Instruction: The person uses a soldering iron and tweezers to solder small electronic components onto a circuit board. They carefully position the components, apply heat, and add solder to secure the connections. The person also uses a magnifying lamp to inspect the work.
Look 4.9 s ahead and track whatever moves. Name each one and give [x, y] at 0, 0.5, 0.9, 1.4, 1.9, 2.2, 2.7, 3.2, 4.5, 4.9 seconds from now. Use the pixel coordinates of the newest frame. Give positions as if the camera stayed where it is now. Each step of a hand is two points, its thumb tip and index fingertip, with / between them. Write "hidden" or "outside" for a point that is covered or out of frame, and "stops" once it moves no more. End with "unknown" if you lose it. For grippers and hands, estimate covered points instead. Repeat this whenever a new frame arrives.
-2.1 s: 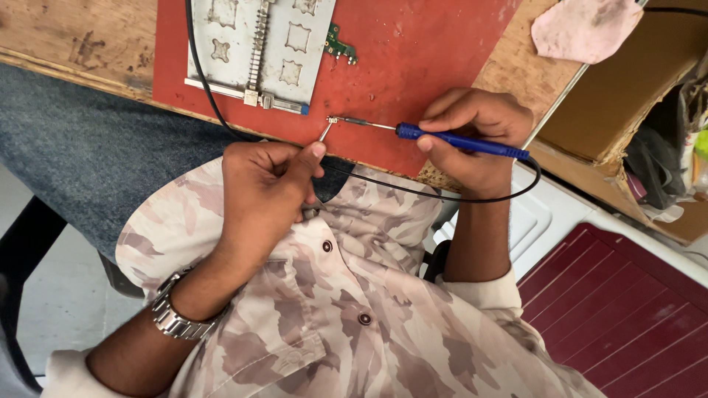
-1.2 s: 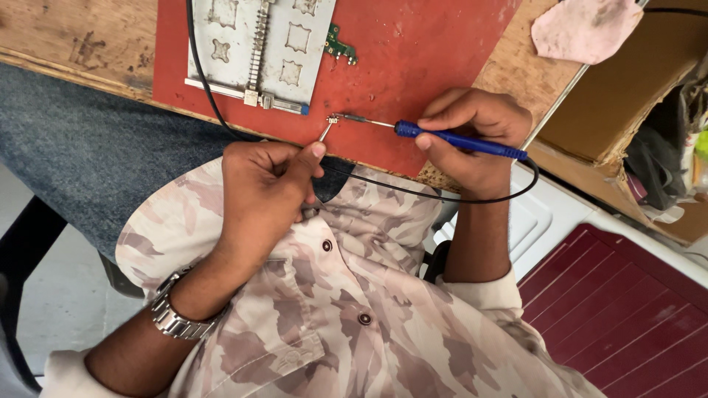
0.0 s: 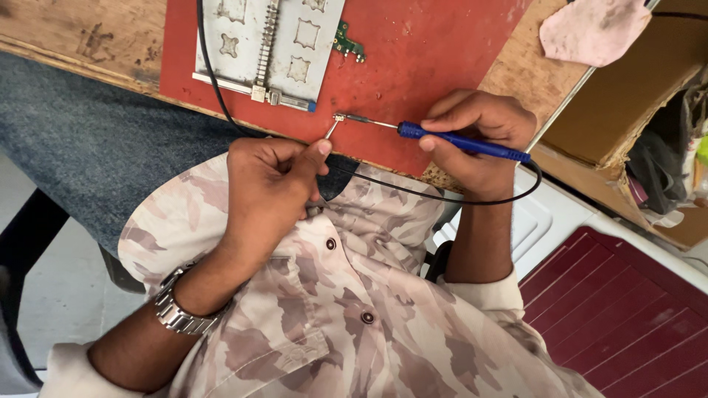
blue soldering iron: [434, 135] [435, 135] [442, 136] [444, 136] [444, 135] [444, 138] [444, 138] [448, 138] [467, 110] [460, 107]
right hand: [423, 135]/[437, 126] [422, 136]/[436, 127] [432, 131]/[447, 126] [434, 131]/[450, 127] [432, 131]/[449, 129] [433, 134]/[450, 131] [432, 134]/[450, 130] [435, 135]/[452, 131] [461, 110]/[474, 102] [452, 105]/[467, 100]

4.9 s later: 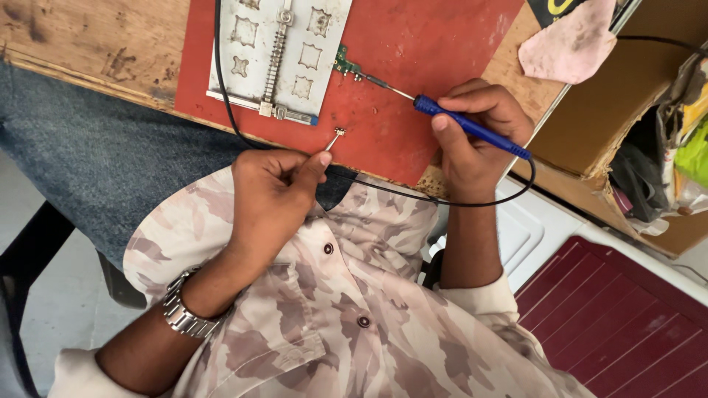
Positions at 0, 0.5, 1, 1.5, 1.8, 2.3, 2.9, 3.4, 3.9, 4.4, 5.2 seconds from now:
blue soldering iron: [445, 113] [440, 112] [439, 110] [439, 114] [439, 110] [438, 111] [439, 115] [441, 113] [441, 112] [438, 111] [449, 99]

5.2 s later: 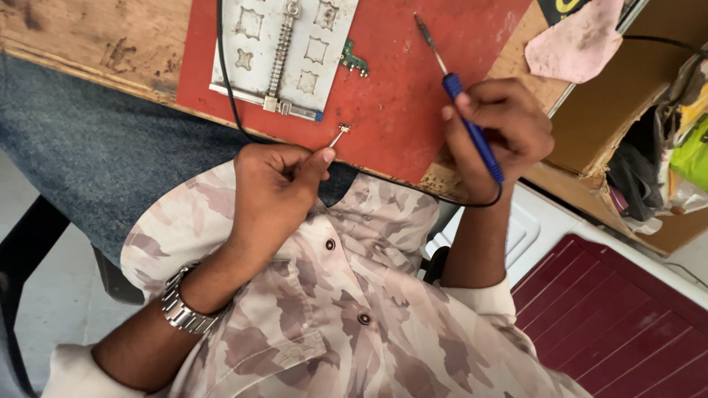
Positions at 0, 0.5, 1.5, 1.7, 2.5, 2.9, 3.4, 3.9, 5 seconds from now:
blue soldering iron: [458, 97] [509, 89] [439, 117] [440, 119] [466, 127] [515, 129] [443, 118] stops
right hand: [450, 108]/[465, 110] [520, 82]/[529, 97] [446, 110]/[452, 112] [444, 111]/[452, 115] [473, 121]/[479, 124] [512, 121]/[516, 122] [445, 111]/[454, 110] [444, 112]/[450, 110] [454, 112]/[458, 113]

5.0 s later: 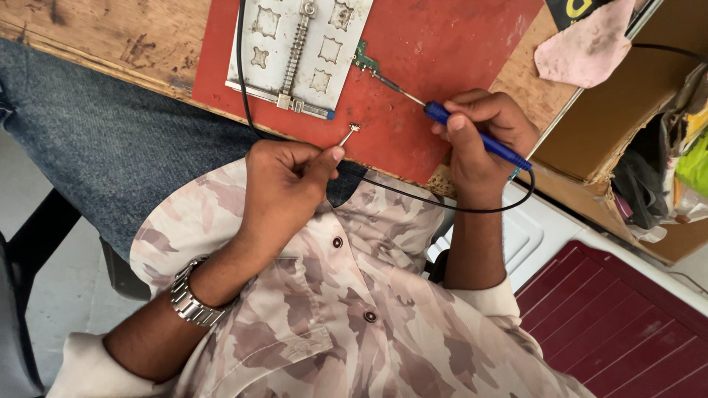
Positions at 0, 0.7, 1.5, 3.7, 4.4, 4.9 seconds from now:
blue soldering iron: [450, 119] [516, 123] [545, 144] hidden hidden hidden
metal tweezers: [341, 144] [341, 145] [345, 145] [131, 186] [384, 168] [395, 206]
tiny metal connector: [355, 127] [354, 129] [358, 128] [131, 153] [381, 125] [394, 171]
left hand: [337, 150]/[329, 184] [337, 152]/[330, 182] [340, 150]/[334, 182] [138, 200]/[173, 208] [395, 178]/[393, 181] [397, 186]/[402, 161]
right hand: [461, 114]/[464, 115] [530, 128]/[543, 122] [532, 140]/[545, 140] unknown

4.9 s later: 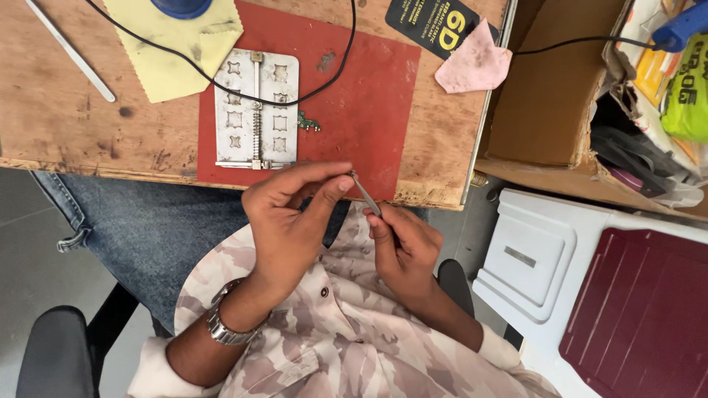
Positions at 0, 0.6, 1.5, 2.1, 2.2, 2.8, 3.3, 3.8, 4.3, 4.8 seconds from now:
metal tweezers: [370, 200] [364, 206] [359, 214] [355, 214] [355, 215] [356, 217] stops
tiny metal connector: [352, 174] [341, 180] [337, 194] [340, 189] [342, 185] [341, 188] [345, 183] [343, 182] stops
left hand: [346, 179]/[344, 164] [335, 191]/[330, 164] [331, 197]/[334, 182] [329, 190]/[342, 179] [333, 186]/[344, 175] [337, 191]/[347, 177] [338, 191]/[345, 172] [336, 183]/[342, 173] stops
right hand: [372, 216]/[374, 204] [365, 220]/[366, 209] [360, 223]/[359, 215] [358, 225]/[351, 221] stops

